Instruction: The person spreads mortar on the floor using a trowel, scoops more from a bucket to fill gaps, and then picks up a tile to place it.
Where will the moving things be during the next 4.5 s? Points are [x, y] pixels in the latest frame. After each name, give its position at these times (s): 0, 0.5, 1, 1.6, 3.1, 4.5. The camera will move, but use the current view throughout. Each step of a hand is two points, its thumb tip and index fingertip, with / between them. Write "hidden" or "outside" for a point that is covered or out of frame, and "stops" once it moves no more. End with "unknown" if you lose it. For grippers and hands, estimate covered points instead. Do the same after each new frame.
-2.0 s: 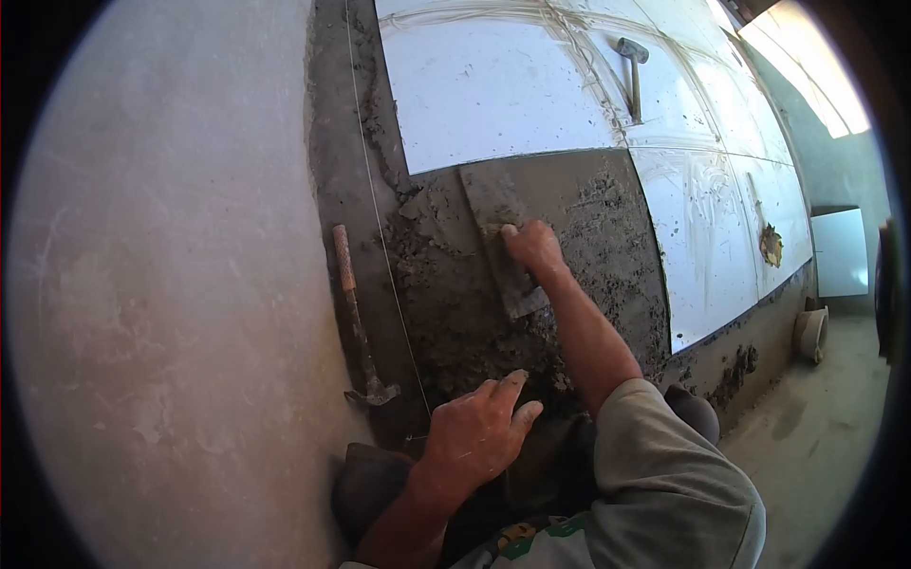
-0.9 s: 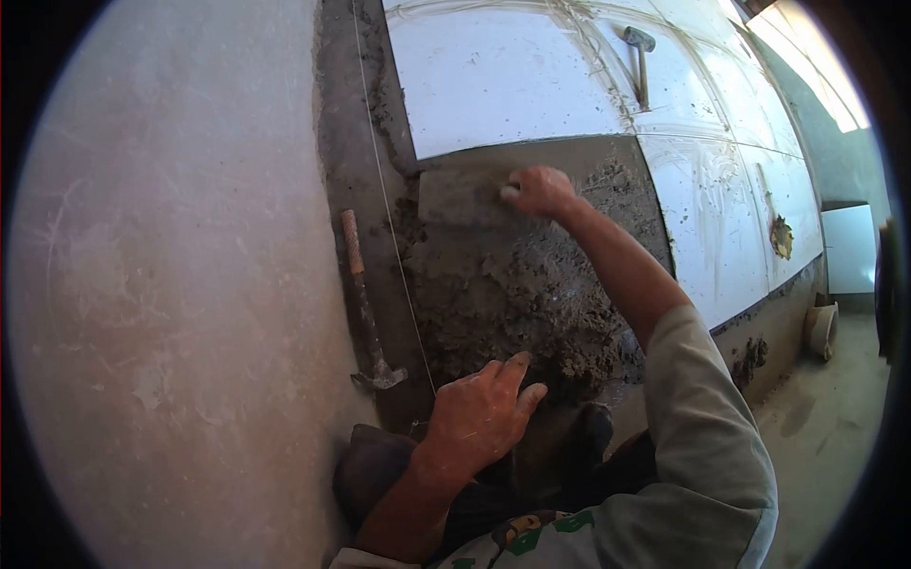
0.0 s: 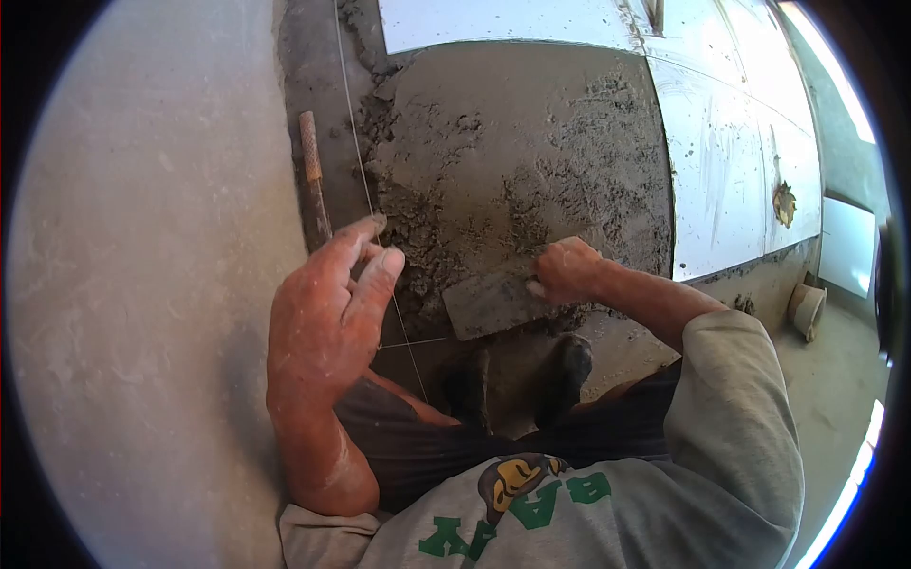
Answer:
rectangular steel trowel: [524, 287] [555, 254] [505, 313] [577, 251] [629, 242] [454, 252]
left hand: [396, 252]/[376, 230] [402, 257]/[382, 233] [447, 259]/[421, 228] [428, 232]/[417, 209] [488, 251]/[469, 222] [380, 174]/[370, 177]
right hand: [533, 289]/[554, 278] [572, 264]/[583, 251] [510, 332]/[530, 322] [574, 262]/[595, 273] [639, 239]/[638, 254] [461, 258]/[488, 261]

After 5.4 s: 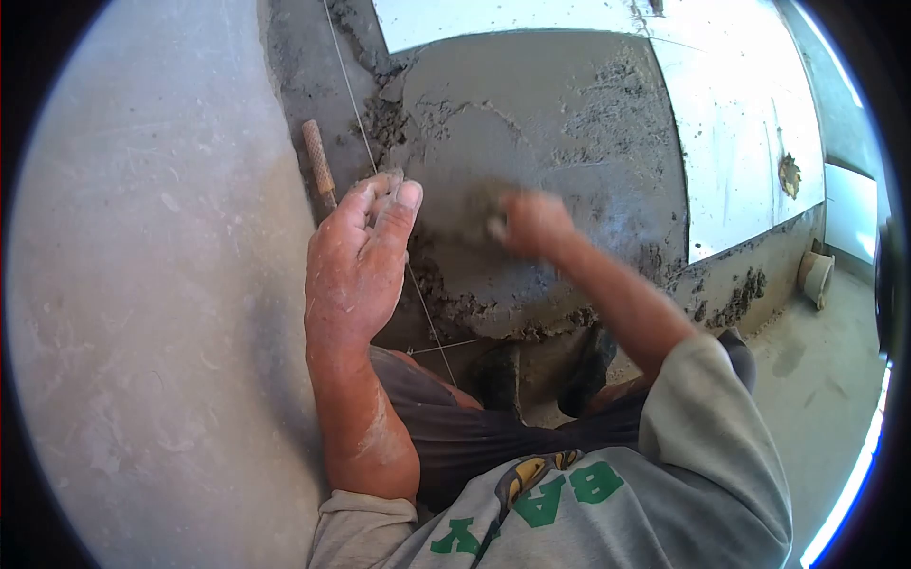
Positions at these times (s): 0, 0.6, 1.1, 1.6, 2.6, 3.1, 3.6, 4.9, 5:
rectangular steel trowel: [487, 216] [520, 122] [501, 313] [597, 256] [607, 221] [586, 143] [647, 199] [656, 104] [657, 109]
left hand: [410, 183]/[397, 185] [427, 188]/[412, 192] [445, 191]/[425, 191] [460, 202]/[432, 199] [494, 216]/[458, 203] [482, 214]/[446, 197] stops
right hand: [494, 229]/[506, 211] [533, 118]/[551, 122] [508, 330]/[524, 313] [597, 270]/[617, 279] [614, 239]/[627, 244] [595, 154]/[612, 157] [656, 196]/[659, 210] [665, 100]/[674, 110] [665, 107]/[673, 117]

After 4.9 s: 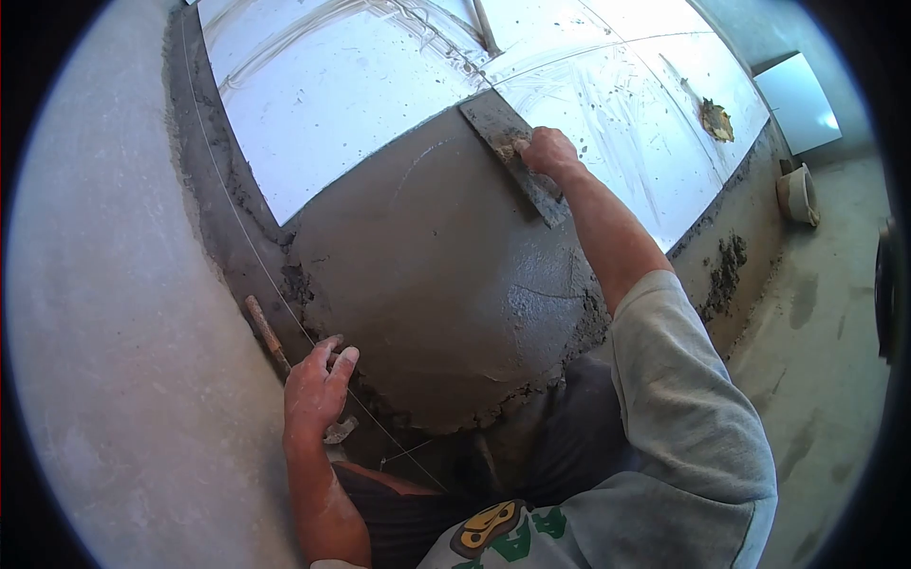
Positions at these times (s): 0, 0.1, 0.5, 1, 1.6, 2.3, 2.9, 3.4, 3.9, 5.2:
rectangular steel trowel: [514, 154] [517, 157] [600, 291] [640, 355] [506, 184] [450, 215] [558, 345] [561, 267] [458, 367] [457, 274]
left hand: [351, 352]/[334, 341] [349, 353]/[333, 343] [357, 354]/[339, 344] [358, 367]/[341, 352] [343, 363]/[326, 350] [344, 355]/[327, 345] [378, 362]/[357, 346] [371, 364]/[353, 347] [309, 353]/[302, 344] [311, 343]/[308, 336]
right hand: [517, 145]/[537, 146] [520, 152]/[540, 153] [607, 291]/[621, 289] [641, 372]/[656, 371] [514, 179]/[526, 166] [455, 190]/[468, 185] [565, 344]/[576, 343] [570, 280]/[587, 271] [455, 374]/[473, 370] [461, 278]/[486, 266]

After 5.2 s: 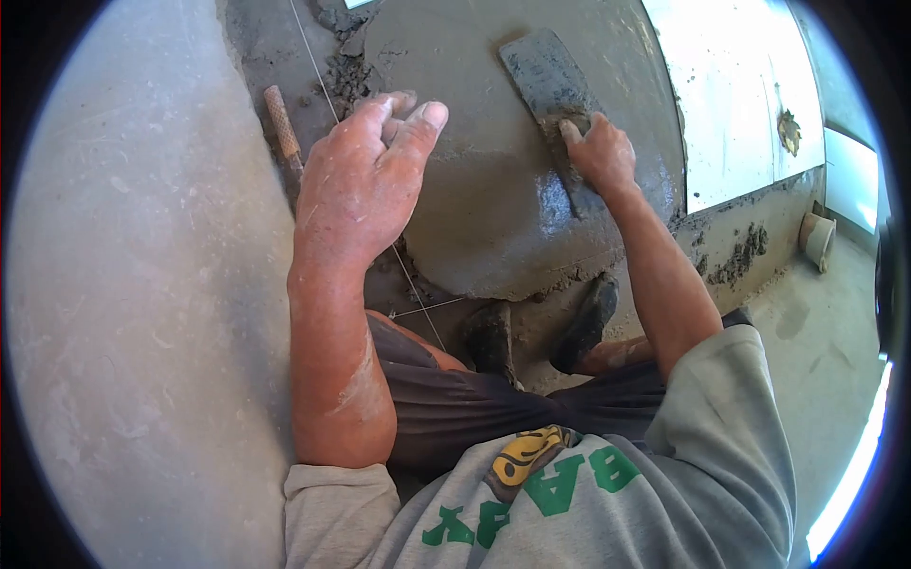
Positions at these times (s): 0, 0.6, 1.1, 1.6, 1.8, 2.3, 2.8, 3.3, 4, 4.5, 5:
rectangular steel trowel: [559, 121] [470, 308] [511, 277] [541, 98] [632, 76] [665, 280] [658, 282] [663, 181] [458, 203] [470, 154] [466, 185]
left hand: [436, 111]/[397, 115] [448, 122]/[402, 119] [489, 147]/[444, 135] [462, 166]/[430, 167] [508, 240]/[479, 235] [548, 277]/[541, 262] [565, 267]/[560, 258] [561, 214]/[533, 191] [377, 96]/[340, 94] [366, 86]/[338, 95] [331, 80]/[317, 92]
right hand: [567, 127]/[591, 127] [473, 327]/[486, 310] [519, 295]/[523, 285] [541, 102]/[554, 91] [636, 85]/[651, 73] [676, 303]/[687, 298] [669, 305]/[679, 304] [678, 207]/[680, 199] [454, 230]/[466, 222] [480, 179]/[500, 160] [482, 203]/[487, 186]

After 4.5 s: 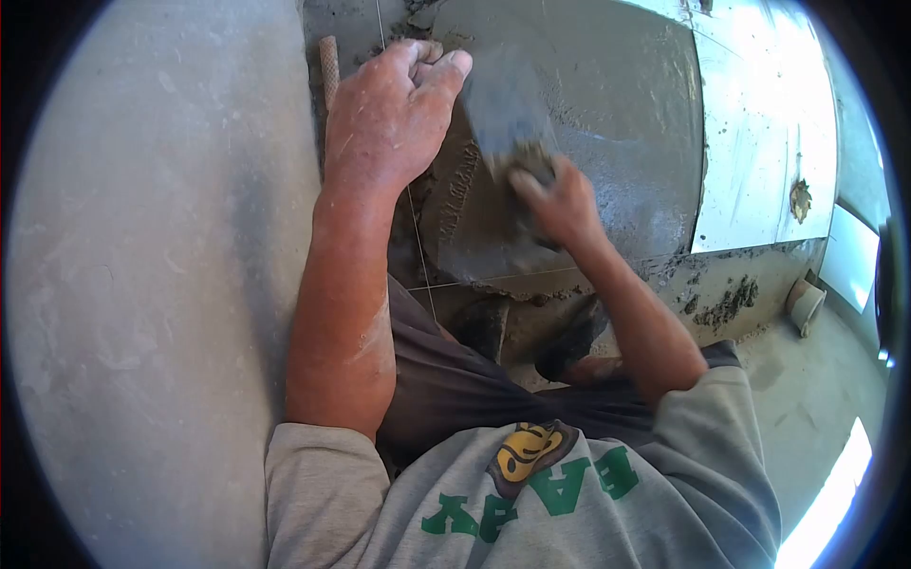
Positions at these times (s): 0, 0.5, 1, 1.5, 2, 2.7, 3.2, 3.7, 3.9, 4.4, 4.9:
rectangular steel trowel: [517, 149] [502, 178] [514, 50] [481, 108] [430, 91] [609, 81] [497, 156] [547, 282] [558, 202] [555, 147] [642, 255]
left hand: [465, 57]/[423, 59] [430, 41]/[401, 49] [432, 41]/[400, 51] [385, 15]/[383, 38] [403, 8]/[405, 35] [408, 8]/[411, 39] [396, 4]/[404, 44] [421, 11]/[418, 43] [440, 16]/[432, 40] [454, 16]/[437, 44] [496, 28]/[464, 52]
right hand: [522, 175]/[542, 162] [513, 199]/[522, 184] [522, 65]/[547, 64] [479, 107]/[481, 125] [426, 86]/[445, 99] [615, 70]/[617, 96] [510, 170]/[528, 166] [557, 304]/[563, 283] [565, 232]/[585, 222] [553, 166]/[572, 169] [644, 247]/[647, 263]

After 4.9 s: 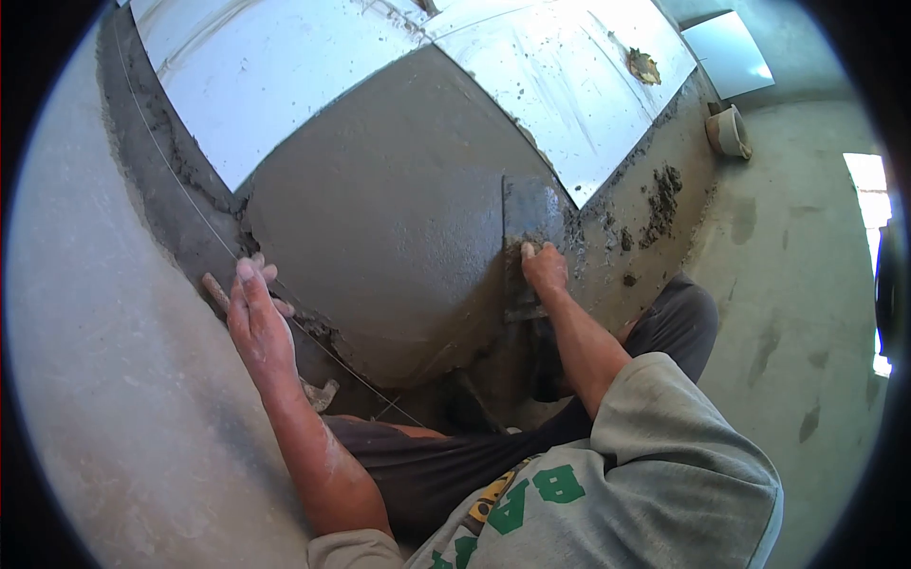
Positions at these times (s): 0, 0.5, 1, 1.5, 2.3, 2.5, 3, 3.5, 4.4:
rectangular steel trowel: [531, 253] [476, 275] [417, 308] [571, 256] [520, 236] [528, 180] [585, 147] [631, 170] [525, 73]
left hand: [241, 259]/[258, 262] [256, 251]/[271, 248] [254, 248]/[269, 246] [289, 211]/[312, 220] [392, 130]/[376, 150] [429, 116]/[410, 135] [450, 111]/[426, 129] [480, 138]/[451, 145] [444, 161]/[409, 165]
right hand: [525, 247]/[543, 254] [479, 286]/[501, 283] [427, 318]/[446, 308] [569, 259]/[588, 263] [525, 246]/[543, 243] [523, 195]/[534, 206] [600, 162]/[620, 158] [656, 185]/[663, 173] [516, 109]/[518, 96]

